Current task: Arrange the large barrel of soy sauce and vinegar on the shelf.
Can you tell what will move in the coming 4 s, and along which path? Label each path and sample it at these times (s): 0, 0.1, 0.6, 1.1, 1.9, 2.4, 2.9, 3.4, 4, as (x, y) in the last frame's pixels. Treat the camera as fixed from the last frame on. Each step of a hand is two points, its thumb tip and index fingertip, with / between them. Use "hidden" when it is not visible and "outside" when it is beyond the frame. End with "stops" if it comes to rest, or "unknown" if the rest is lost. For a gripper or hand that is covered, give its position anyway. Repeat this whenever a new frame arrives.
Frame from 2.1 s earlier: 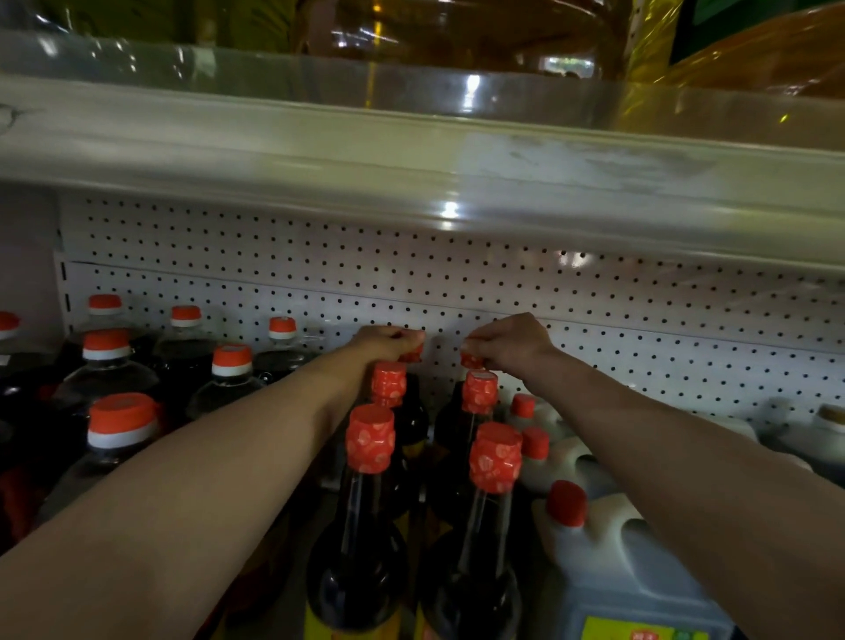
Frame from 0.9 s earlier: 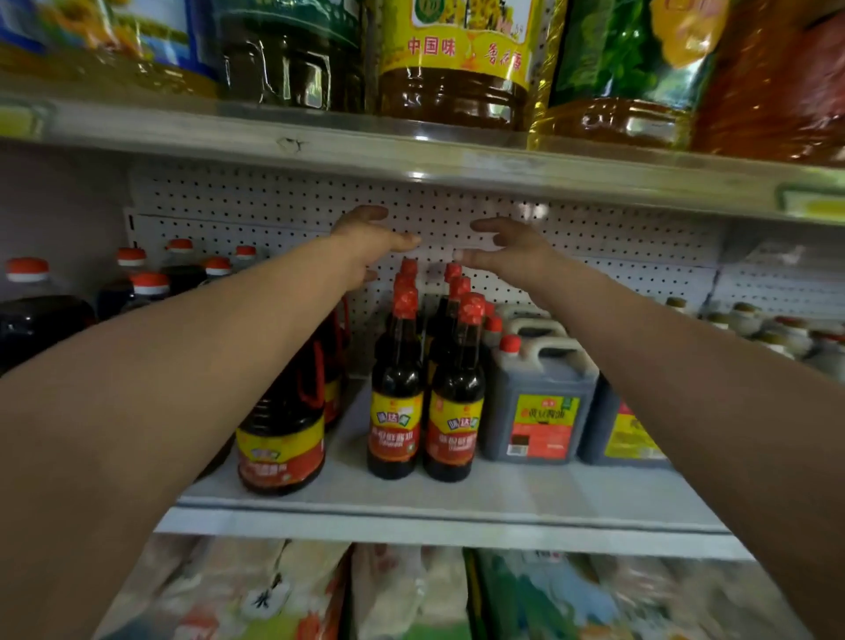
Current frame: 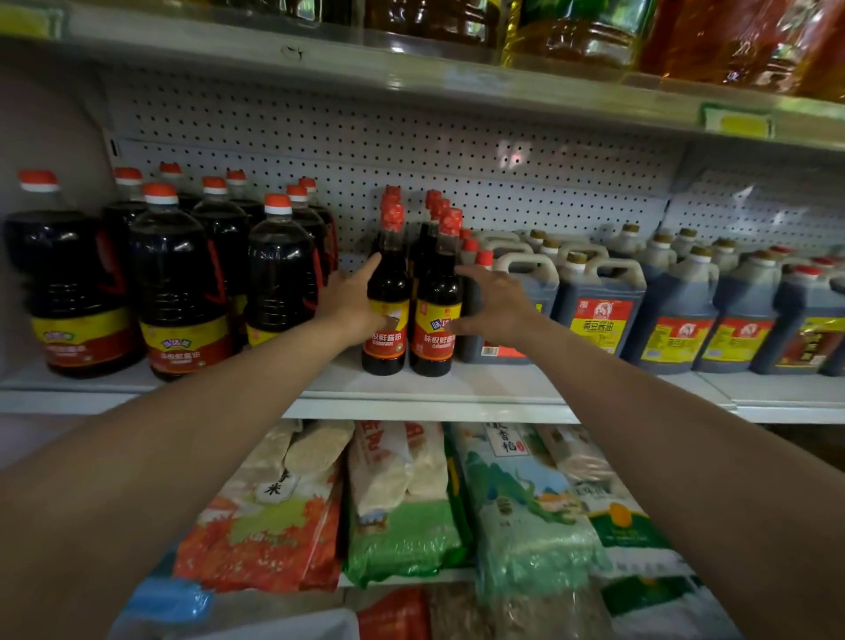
left hand: (395, 325)/(374, 251) (391, 332)/(370, 258) (392, 350)/(350, 285) (394, 348)/(358, 292) (396, 342)/(365, 287) (393, 340)/(372, 286) (397, 338)/(372, 290) (400, 339)/(372, 297) (387, 344)/(366, 300)
right hand: (446, 329)/(458, 270) (442, 337)/(456, 279) (428, 347)/(455, 291) (431, 351)/(465, 298) (431, 343)/(461, 292) (433, 341)/(462, 292) (423, 338)/(463, 296) (426, 337)/(463, 296) (428, 341)/(448, 306)

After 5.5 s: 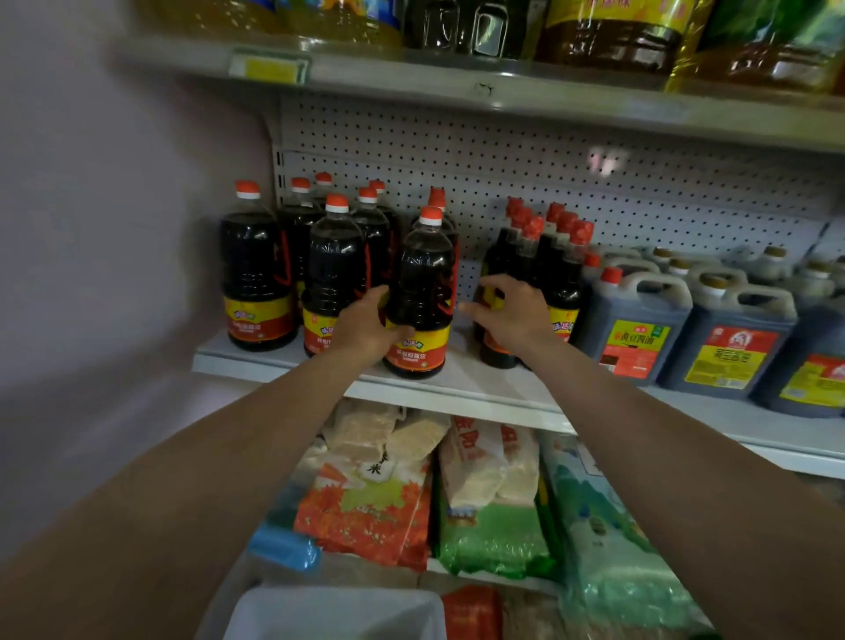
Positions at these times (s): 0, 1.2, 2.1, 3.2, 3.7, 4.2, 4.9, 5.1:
large soy sauce bottle with red handle: (424, 296) (437, 295) (451, 305) stops
large soy sauce bottle with red handle: (442, 257) (442, 257) (442, 257) (424, 268) (445, 273) (450, 270) (447, 269) (438, 262)
left hand: (413, 330)/(387, 287) (436, 312)/(430, 282) (440, 287)/(421, 255) (429, 218)/(418, 233) (445, 234)/(438, 245) (449, 245)/(446, 251) (445, 226)/(441, 230) (443, 214)/(428, 219)
right hand: (457, 304)/(478, 285) (437, 224)/(445, 219) (463, 210)/(470, 213) (439, 203)/(443, 196) (454, 207)/(458, 200) (453, 208)/(459, 205) (452, 205)/(467, 205) (449, 198)/(460, 201)

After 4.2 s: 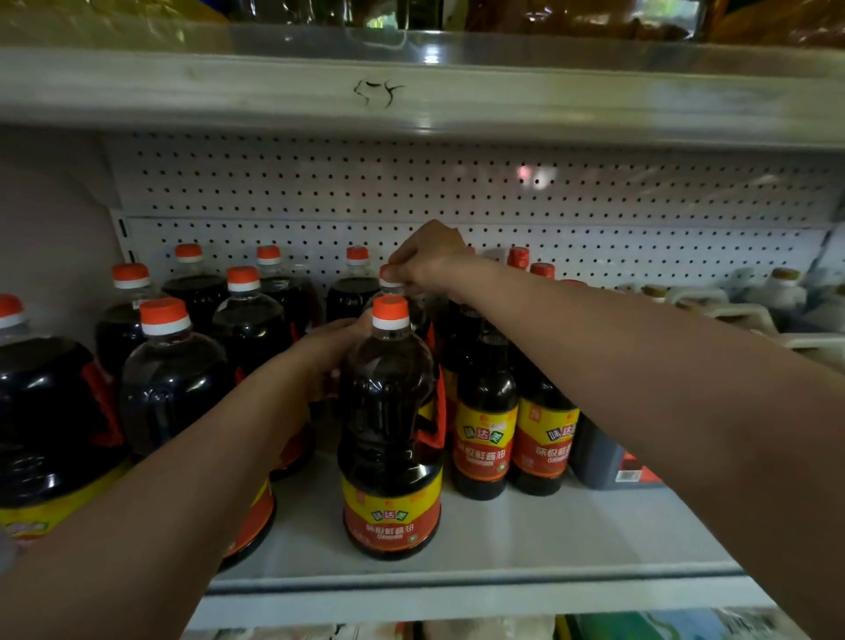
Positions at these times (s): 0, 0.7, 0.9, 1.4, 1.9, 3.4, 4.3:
large soy sauce bottle with red handle: (391, 356) (386, 357) (370, 354) (392, 334) stops
large soy sauce bottle with red handle: (351, 310) (351, 310) (351, 310) (362, 313) (366, 320) (393, 313) (390, 303)
left hand: (383, 329)/(381, 334) (372, 306)/(369, 305) (364, 290)/(347, 294) (340, 256)/(357, 287) (339, 257)/(370, 285) (377, 248)/(383, 280) (364, 292)/(400, 313)
right hand: (380, 278)/(389, 270) (376, 274)/(399, 268) (369, 267)/(389, 265) (343, 250)/(373, 249) (354, 250)/(383, 245) (388, 253)/(408, 244) (377, 268)/(389, 264)

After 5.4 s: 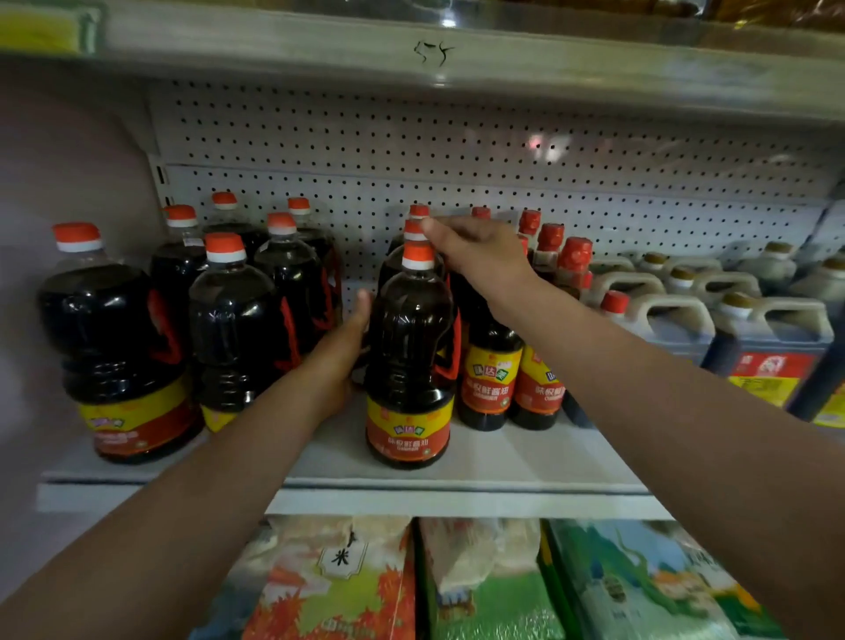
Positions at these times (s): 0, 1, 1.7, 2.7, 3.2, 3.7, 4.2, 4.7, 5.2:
large soy sauce bottle with red handle: (412, 359) (414, 365) (417, 375) stops
large soy sauce bottle with red handle: (238, 343) (238, 343) (238, 343) (240, 358) (257, 362) (282, 357) (284, 360) (284, 363) (299, 373)
left hand: (372, 281)/(388, 311) (403, 342)/(406, 328) (231, 338)/(219, 341) (223, 347)/(216, 329) (235, 345)/(235, 340) (259, 336)/(272, 330) (275, 347)/(260, 343) (274, 345)/(270, 335) (273, 348)/(270, 330)
right hand: (424, 227)/(425, 227) (418, 271)/(425, 257) (279, 235)/(301, 226) (214, 265)/(223, 242) (237, 258)/(250, 241) (264, 255)/(285, 237) (270, 261)/(279, 242) (273, 257)/(290, 239) (269, 236)/(288, 238)

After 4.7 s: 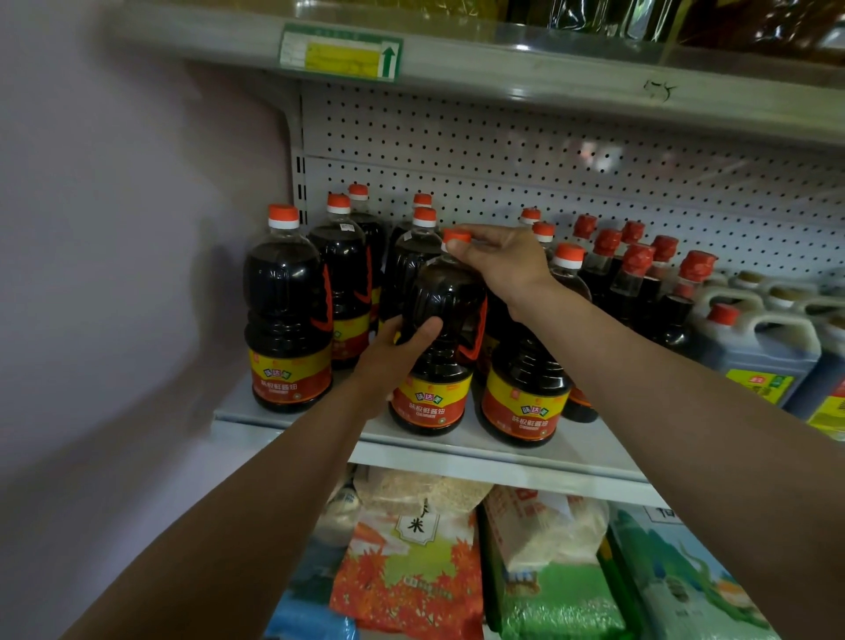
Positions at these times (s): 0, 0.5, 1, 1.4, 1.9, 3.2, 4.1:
large soy sauce bottle with red handle: (409, 271) (409, 271) (409, 291) (412, 291) (435, 290) (445, 291) (453, 283)
left hand: (446, 318)/(430, 310) (433, 321)/(416, 307) (413, 219)/(404, 242) (417, 232)/(408, 261) (430, 254)/(423, 267) (434, 245)/(447, 276) (433, 218)/(413, 241)
right hand: (448, 244)/(456, 230) (452, 226)/(458, 229) (411, 207)/(424, 205) (416, 212)/(432, 212) (433, 218)/(447, 219) (441, 214)/(460, 219) (445, 205)/(474, 221)

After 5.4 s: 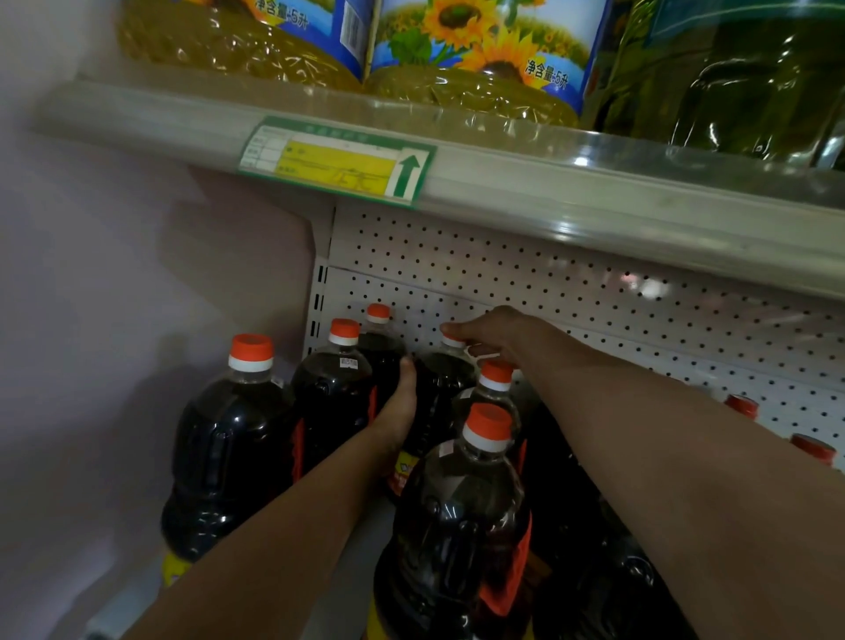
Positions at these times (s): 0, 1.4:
large soy sauce bottle with red handle: (436, 402) (489, 400)
left hand: (411, 356)/(439, 382) (434, 360)/(464, 386)
right hand: (431, 328)/(468, 338) (495, 346)/(508, 350)

